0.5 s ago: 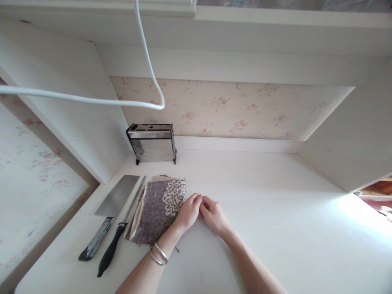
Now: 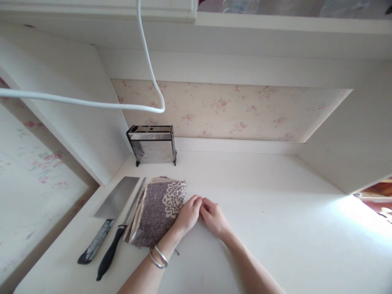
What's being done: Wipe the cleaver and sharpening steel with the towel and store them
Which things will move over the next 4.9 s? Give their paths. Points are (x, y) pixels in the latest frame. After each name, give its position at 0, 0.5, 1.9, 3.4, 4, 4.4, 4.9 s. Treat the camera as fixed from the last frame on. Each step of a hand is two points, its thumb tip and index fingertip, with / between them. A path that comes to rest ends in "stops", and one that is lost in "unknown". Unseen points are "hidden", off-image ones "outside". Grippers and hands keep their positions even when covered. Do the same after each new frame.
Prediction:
metal knife holder: (153, 145) (153, 145) (153, 145) (153, 145) (180, 144) (201, 142) (204, 142)
left hand: (201, 197)/(206, 202) (201, 197)/(206, 203) (203, 197)/(209, 199) (130, 128)/(133, 137) (162, 134)/(162, 138) (185, 133)/(185, 136) (177, 137)/(179, 135)
right hand: (201, 205)/(201, 212) (201, 205)/(201, 212) (200, 206)/(199, 209) (193, 209)/(195, 217) (192, 208)/(194, 217) (193, 208)/(195, 217) (196, 206)/(198, 216)

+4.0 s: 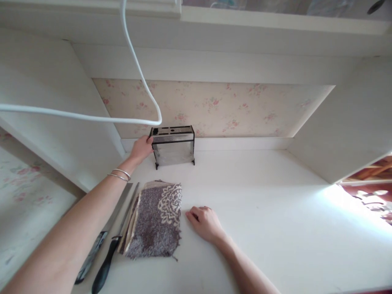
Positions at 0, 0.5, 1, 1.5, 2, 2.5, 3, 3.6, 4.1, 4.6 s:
metal knife holder: (173, 146) (195, 143) (198, 143) stops
black-handled sharpening steel: (118, 235) (118, 235) (118, 235) (118, 235) (115, 237) (144, 219) (199, 207) (200, 209) (201, 210) (205, 216)
purple patterned towel: (153, 220) (153, 220) (153, 220) (153, 220) (155, 229) (206, 193) (214, 192) (212, 201) (211, 208) (234, 196)
left hand: (154, 137)/(154, 142) (178, 134)/(178, 137) (170, 139)/(171, 138) (112, 235)/(113, 230) (114, 253)/(112, 243) (148, 232)/(144, 227) (200, 215)/(200, 212) (198, 221)/(197, 223) (198, 218)/(199, 225) (199, 218)/(203, 223)
right hand: (189, 212)/(191, 220) (191, 212)/(193, 220) (193, 210)/(195, 219) (184, 209)/(182, 207) (168, 216)/(167, 208) (216, 197)/(213, 188) (229, 201)/(219, 195) unknown

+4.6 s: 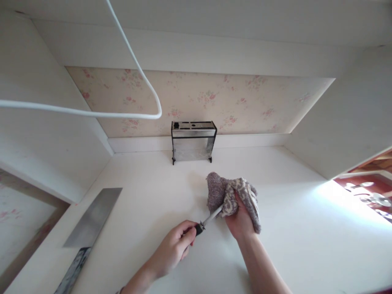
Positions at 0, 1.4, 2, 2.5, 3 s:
black-handled sharpening steel: (203, 224) (195, 220) (203, 231) (202, 215) (224, 226)
purple patterned towel: (233, 198) hidden (279, 198) (275, 197) (265, 196)
left hand: (196, 228)/(200, 232) (194, 223)/(192, 236) (197, 237)/(194, 246) (201, 226)/(200, 226) (226, 237)/(224, 236)

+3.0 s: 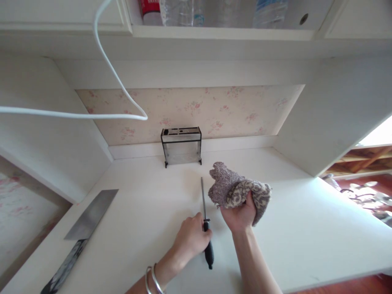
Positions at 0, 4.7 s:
cleaver: (85, 227) (157, 177)
black-handled sharpening steel: (206, 219) (195, 218)
purple patterned towel: (239, 189) (149, 204)
left hand: (206, 228)/(205, 228) (147, 202)/(153, 202)
right hand: (248, 187)/(237, 178) (149, 223)/(162, 206)

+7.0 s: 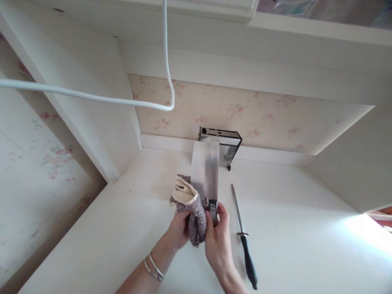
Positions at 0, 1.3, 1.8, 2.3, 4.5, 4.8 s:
cleaver: (206, 176) (206, 212) (219, 217) (234, 223) (212, 215) (212, 215)
purple patterned towel: (189, 207) hidden (186, 205) hidden (220, 241) (289, 239)
right hand: (209, 211)/(215, 202) (212, 248)/(216, 229) unknown

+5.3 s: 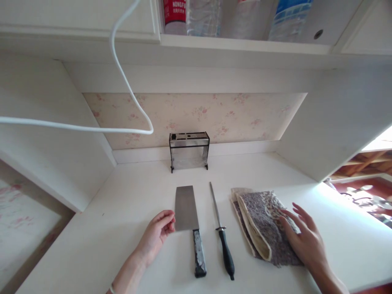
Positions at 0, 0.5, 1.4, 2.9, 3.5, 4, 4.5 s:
cleaver: (189, 219) (189, 219) (185, 196) (199, 121) (204, 135) stops
left hand: (173, 215)/(174, 214) (173, 214)/(174, 214) (163, 211)/(165, 211) (166, 212)/(167, 212) (166, 210)/(168, 212) (173, 215)/(174, 218) (216, 248)/(231, 246)
right hand: (282, 219)/(280, 212) (219, 251)/(201, 243) (196, 211)/(198, 204) (197, 99)/(207, 104) (195, 131)/(202, 133) (218, 154)/(220, 155) (238, 190)/(234, 193)

